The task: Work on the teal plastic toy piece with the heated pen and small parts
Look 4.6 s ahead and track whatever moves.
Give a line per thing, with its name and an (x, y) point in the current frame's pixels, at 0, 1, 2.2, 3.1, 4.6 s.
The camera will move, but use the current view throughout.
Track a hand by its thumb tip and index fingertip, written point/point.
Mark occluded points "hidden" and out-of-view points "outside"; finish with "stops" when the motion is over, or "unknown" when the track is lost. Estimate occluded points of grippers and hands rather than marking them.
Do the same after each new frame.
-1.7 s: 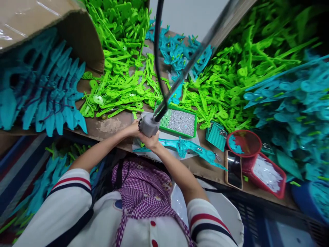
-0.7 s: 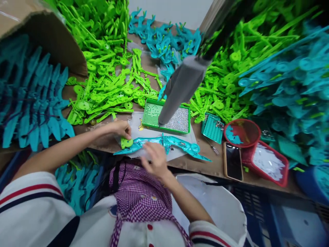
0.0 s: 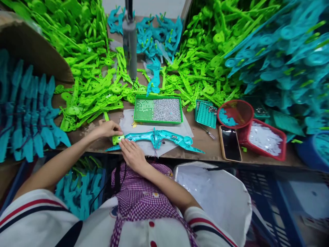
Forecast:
green plastic arm with disc: (113, 134) (112, 128) (111, 128) (114, 128) (116, 125)
left hand: (123, 133)/(120, 133) (141, 140)/(144, 127) (141, 141)/(144, 133) (143, 144)/(146, 132) (168, 136)/(170, 136)
right hand: (121, 152)/(117, 143) (160, 143)/(162, 144) (169, 148)/(169, 150) (250, 122)/(246, 127) (219, 89)/(206, 92)

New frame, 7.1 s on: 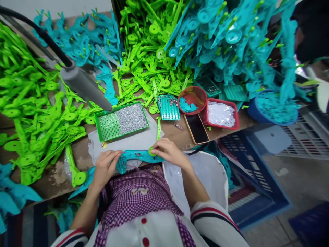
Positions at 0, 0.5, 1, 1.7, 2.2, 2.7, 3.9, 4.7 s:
teal plastic toy bow body: (122, 158) (119, 158) (126, 158) (126, 163) (126, 163) (125, 162) (123, 163) (123, 166)
left hand: (119, 153)/(122, 152) (151, 151)/(155, 135) (149, 141)/(154, 141) (156, 142)/(155, 143) (157, 141)/(156, 143) (160, 147)/(161, 140) (158, 147)/(161, 141) (163, 136)/(164, 136)
right hand: (152, 151)/(153, 153) (152, 145)/(153, 150) (155, 146)/(156, 141) (157, 143)/(157, 143) (157, 142)/(157, 142) (162, 127)/(160, 127) stops

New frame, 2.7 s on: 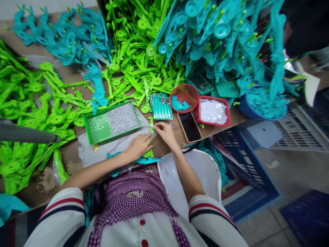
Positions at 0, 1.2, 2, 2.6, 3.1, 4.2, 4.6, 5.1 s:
left hand: (152, 146)/(153, 139) (150, 146)/(153, 140) (155, 135)/(156, 134) (147, 142)/(147, 143) (153, 142)/(147, 144) (152, 142)/(149, 141) (152, 142)/(149, 141) (152, 142)/(153, 137)
right hand: (153, 126)/(152, 126) (153, 128)/(151, 128) (153, 128)/(151, 128) (152, 128)/(151, 128) (152, 128)/(151, 127) (156, 132)/(154, 132) (152, 134)/(153, 132) (154, 130)/(154, 130)

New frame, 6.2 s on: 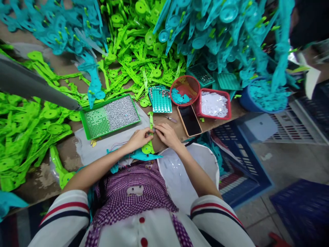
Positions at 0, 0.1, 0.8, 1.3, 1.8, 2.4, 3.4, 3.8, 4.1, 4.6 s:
teal plastic toy bow body: (114, 163) (114, 163) (114, 163) (112, 158) (111, 158) (110, 161) (109, 157) (109, 157) (111, 160) (110, 161)
left hand: (152, 136)/(154, 133) (152, 136)/(154, 133) (145, 143)/(145, 144) (141, 151)/(149, 145) (137, 153)/(144, 149) (133, 158)/(141, 152) (131, 155)/(137, 152) (126, 151)/(133, 150) (128, 149)/(130, 153) (129, 149)/(131, 153)
right hand: (155, 129)/(151, 127) (155, 130)/(150, 127) (151, 136)/(149, 136) (149, 136)/(149, 136) (149, 136)/(149, 137) (147, 144)/(150, 137) (144, 152)/(140, 146) stops

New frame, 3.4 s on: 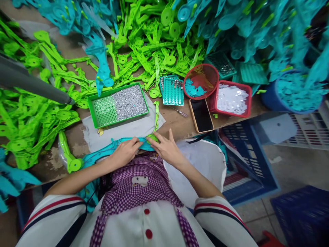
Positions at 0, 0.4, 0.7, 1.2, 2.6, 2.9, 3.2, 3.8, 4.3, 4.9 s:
left hand: (137, 147)/(143, 144) (133, 142)/(139, 142) (134, 141)/(136, 145) (136, 141)/(137, 145) (119, 142)/(123, 139) (117, 145)/(121, 135) (119, 146)/(127, 143) (121, 145)/(125, 141) (118, 150)/(120, 149) (122, 145)/(124, 148)
right hand: (151, 145)/(146, 138) (151, 147)/(146, 140) (151, 146)/(146, 139) (151, 146)/(146, 139) (132, 151)/(130, 152) (122, 143)/(124, 146) (125, 146)/(126, 146) (127, 138)/(124, 138) (119, 133)/(113, 137) (112, 131)/(109, 132)

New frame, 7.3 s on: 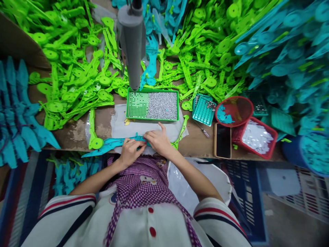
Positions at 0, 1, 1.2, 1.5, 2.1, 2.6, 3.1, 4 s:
left hand: (145, 144)/(144, 147) (145, 139)/(143, 140) (144, 141)/(144, 141) (146, 152)/(147, 140) (147, 151)/(147, 139) (147, 151)/(147, 139) (148, 151)/(148, 138) (147, 147)/(148, 139)
right hand: (146, 138)/(142, 139) (151, 131)/(148, 129) (157, 113)/(153, 110) (161, 133)/(159, 132) (156, 143)/(154, 143) (152, 148)/(149, 142) (154, 149)/(150, 141) (155, 152)/(152, 143)

